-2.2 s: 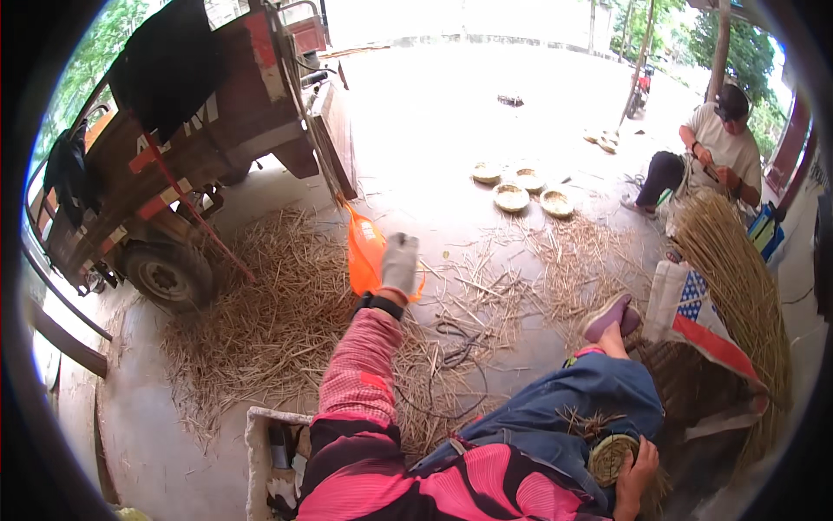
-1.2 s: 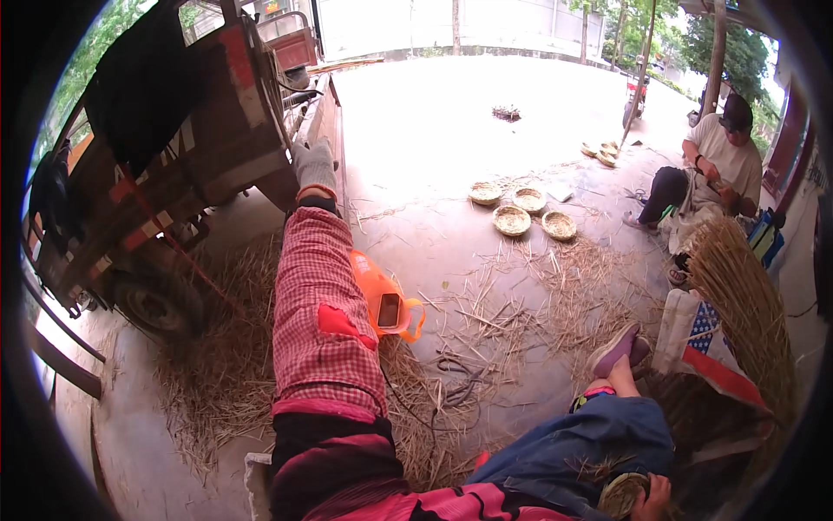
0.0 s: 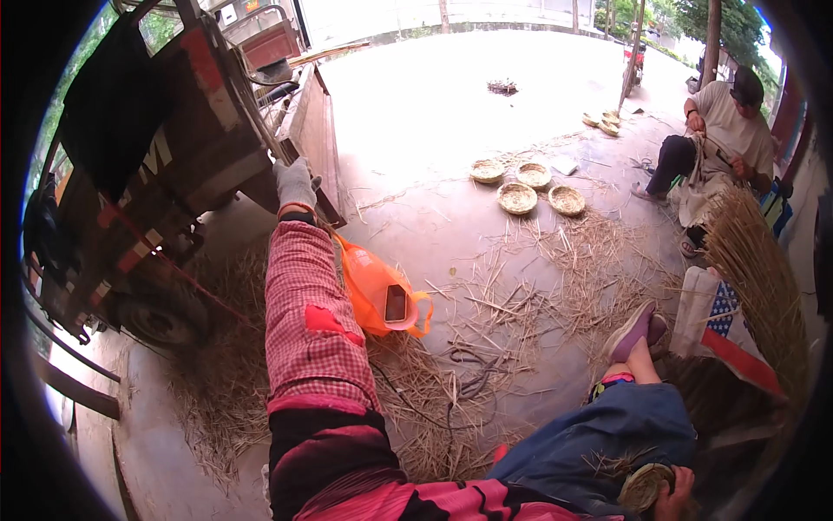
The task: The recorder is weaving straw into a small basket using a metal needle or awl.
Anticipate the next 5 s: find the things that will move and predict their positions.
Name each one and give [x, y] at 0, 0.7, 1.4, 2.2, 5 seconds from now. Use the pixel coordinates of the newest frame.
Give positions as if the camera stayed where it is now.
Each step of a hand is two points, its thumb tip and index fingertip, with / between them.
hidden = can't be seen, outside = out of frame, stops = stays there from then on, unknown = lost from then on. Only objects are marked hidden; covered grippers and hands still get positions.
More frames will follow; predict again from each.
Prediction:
long thin binding strand: [273, 146] [259, 146] [195, 227] hidden [649, 420]
left hand: [303, 157]/[282, 159] [329, 146]/[338, 149] [293, 232]/[305, 227] [438, 340]/[467, 355] [629, 449]/[642, 429]
right hand: [664, 481]/[674, 467] [662, 476]/[671, 462] [660, 471]/[669, 459] [568, 402]/[555, 368] [646, 441]/[647, 440]

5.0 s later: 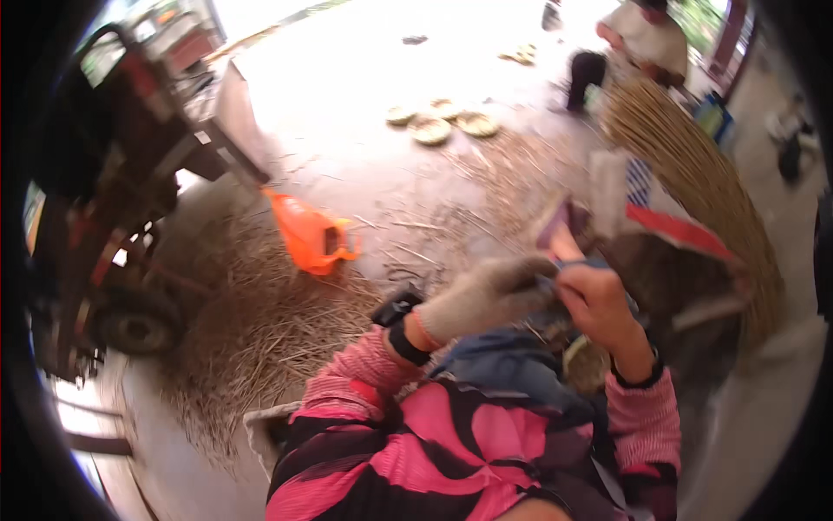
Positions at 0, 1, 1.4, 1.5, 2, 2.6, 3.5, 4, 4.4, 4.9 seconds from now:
long thin binding strand: [557, 264] [586, 316] [587, 323] [588, 324] [589, 332] [596, 344] [606, 344] [607, 343] [607, 343] [599, 344]
left hand: [541, 293]/[550, 272] [538, 270]/[547, 244] [555, 251]/[556, 253] [560, 264]/[558, 267] [588, 335]/[587, 337] [587, 343]/[590, 342] [585, 351]/[590, 346] [582, 347]/[588, 344] stops
right hand: [565, 290]/[565, 288] [607, 328]/[610, 329] [627, 338]/[625, 339] [602, 348]/[604, 345] [590, 344]/[588, 344] [622, 342]/[613, 341] unknown

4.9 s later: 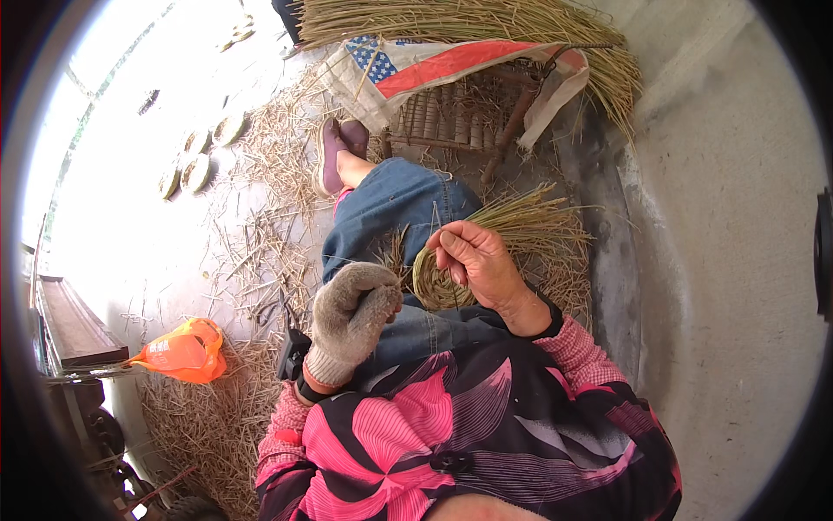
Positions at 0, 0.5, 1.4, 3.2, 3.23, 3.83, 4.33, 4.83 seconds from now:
long thin binding strand: [414, 264] [411, 211] [448, 141] [418, 216] [406, 215] [387, 216] [389, 231] [385, 239]
metal needle: [428, 249] [410, 265] [461, 183] [437, 159] [430, 162] [496, 153] [452, 177] [446, 187]
left hand: [389, 292]/[391, 282] [398, 251]/[403, 239] [198, 325]/[185, 327] [310, 247]/[307, 215] [347, 240]/[347, 206] [170, 324]/[174, 324] [221, 335]/[215, 327] [331, 274]/[334, 270]
right hand: [444, 234]/[429, 244] [421, 261]/[413, 267] [470, 134]/[466, 140] [461, 146]/[446, 151] [448, 155]/[433, 161] [508, 157]/[494, 144] [468, 179]/[457, 167] [454, 194]/[439, 178]

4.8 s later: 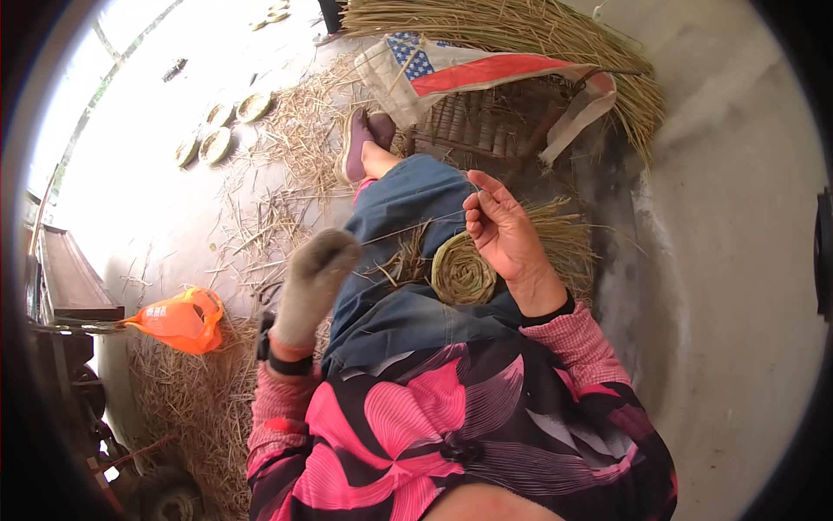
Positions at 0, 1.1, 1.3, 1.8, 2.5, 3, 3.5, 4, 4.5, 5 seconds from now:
long thin binding strand: [410, 228] [420, 221] [424, 207] [389, 208] [392, 206] [439, 184] [439, 189] [429, 224] [435, 209] [440, 195]
metal needle: [474, 186] [420, 226] hidden hidden hidden [438, 203] [431, 206] [426, 208] [424, 212] [422, 216]
left hand: [352, 256]/[356, 251] [400, 241]/[404, 223] [402, 229]/[406, 233] [378, 226]/[384, 230] [379, 226]/[383, 231] [431, 221]/[433, 217] [426, 228]/[425, 221] [411, 229]/[421, 210] [418, 230]/[428, 195] [403, 240]/[408, 222]
right hand: [481, 193]/[468, 177] [430, 218]/[426, 217] [452, 202]/[450, 203] [444, 221]/[452, 215] [425, 229]/[424, 228] [448, 192]/[437, 198] [446, 192]/[435, 199] [437, 201]/[429, 209] [440, 198]/[426, 215] [432, 206]/[429, 210]

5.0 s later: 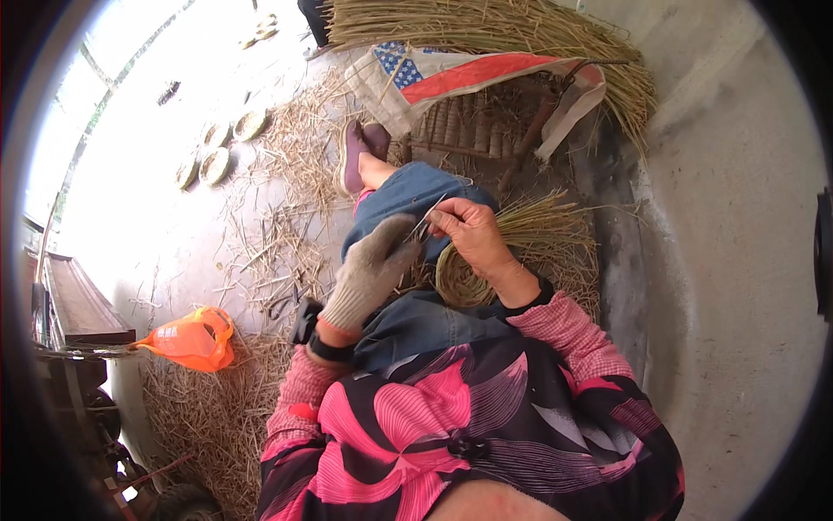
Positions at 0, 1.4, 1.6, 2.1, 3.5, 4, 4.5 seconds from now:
long thin binding strand: [437, 201] hidden hidden [400, 252] stops
metal needle: [422, 223] [415, 238] [388, 238] [412, 229] [404, 215] [347, 214] [249, 214]
left hand: [404, 248]/[408, 230] [423, 254]/[438, 221] [472, 284]/[502, 261] [381, 234]/[386, 226] [377, 206]/[375, 193] [427, 228]/[425, 216] [290, 230]/[324, 228]
right hand: [431, 212]/[427, 216] [412, 231]/[412, 238] [396, 235]/[399, 238] [423, 221]/[421, 229] [421, 228]/[420, 230] [423, 221]/[413, 221] [425, 214]/[422, 217]

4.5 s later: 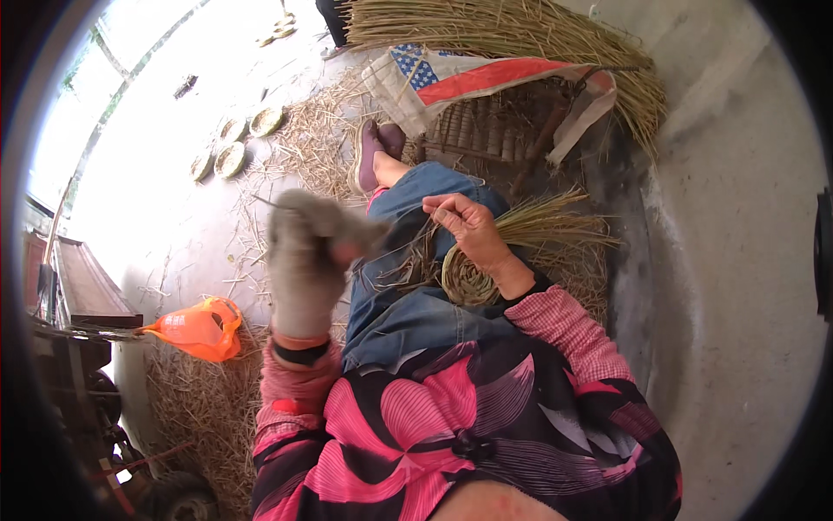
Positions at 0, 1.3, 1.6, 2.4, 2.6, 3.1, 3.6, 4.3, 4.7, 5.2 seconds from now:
coiled straw basket base: [472, 274] [472, 274] [472, 274] [472, 274] [472, 274] [472, 274] [472, 274] [460, 289] [444, 273] [447, 304]
long thin binding strand: [406, 245] [405, 218] [413, 223] [373, 232] [355, 242] [368, 245] [372, 255] [397, 285] [386, 287] hidden
metal needle: [264, 201] hidden hidden hidden hidden hidden hidden hidden hidden [427, 264]
left hand: [303, 217]/[336, 218] [191, 320]/[196, 318] [284, 279]/[277, 261] [168, 270]/[172, 276] [151, 263]/[158, 272] [139, 262]/[147, 271] [131, 264]/[141, 273] [147, 314]/[153, 320] [256, 266]/[259, 252] [435, 283]/[423, 267]
right hand: [436, 213]/[433, 215] [449, 203]/[448, 200] [440, 214]/[444, 212] [433, 225]/[437, 223] [430, 232]/[435, 229] [429, 232]/[433, 231] [434, 238]/[435, 237] [473, 270]/[480, 259] [455, 246]/[467, 239] [449, 274]/[462, 261]

